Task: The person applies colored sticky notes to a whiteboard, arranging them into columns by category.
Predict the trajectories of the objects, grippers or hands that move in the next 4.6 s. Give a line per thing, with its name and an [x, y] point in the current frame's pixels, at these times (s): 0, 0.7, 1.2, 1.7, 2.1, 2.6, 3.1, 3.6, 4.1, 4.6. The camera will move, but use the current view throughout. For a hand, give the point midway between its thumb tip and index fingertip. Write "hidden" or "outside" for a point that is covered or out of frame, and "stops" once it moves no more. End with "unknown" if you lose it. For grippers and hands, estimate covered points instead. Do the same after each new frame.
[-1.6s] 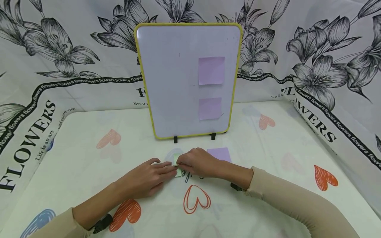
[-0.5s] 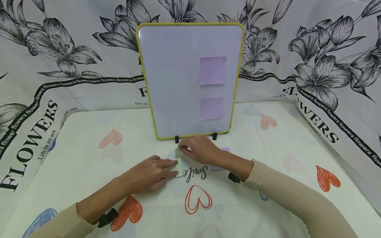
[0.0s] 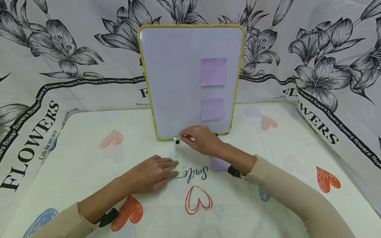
narrow light green sticky note: [177, 140] [182, 105] [184, 90] [183, 73] [183, 68] [183, 69] [184, 74] stops
left hand: [168, 177] [168, 178] [170, 178] [171, 162] [168, 125] [167, 80] [176, 71] [175, 71] [175, 70] [176, 74]
right hand: [176, 138] [183, 112] [183, 97] [183, 81] [182, 76] [183, 76] [182, 76] [179, 78] [182, 72] [182, 73]

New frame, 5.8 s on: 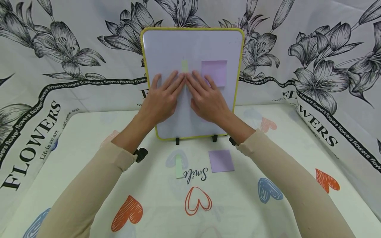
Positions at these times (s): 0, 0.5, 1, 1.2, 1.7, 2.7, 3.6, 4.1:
left hand: [176, 87] [174, 94] [166, 124] [164, 137] [165, 162] [166, 164] stops

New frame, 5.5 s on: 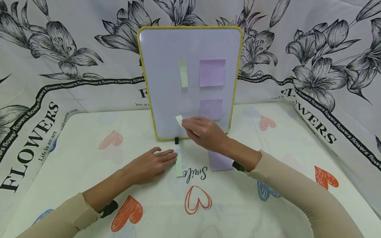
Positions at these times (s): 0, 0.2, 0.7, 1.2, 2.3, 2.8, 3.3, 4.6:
narrow light green sticky note: [180, 121] [181, 114] [182, 108] [182, 108] [183, 109] stops
left hand: [167, 165] [167, 164] [166, 156] [162, 121] [171, 115] stops
right hand: [180, 128] [180, 122] [181, 115] [180, 116] [179, 117] [177, 119] [181, 114] [183, 114]

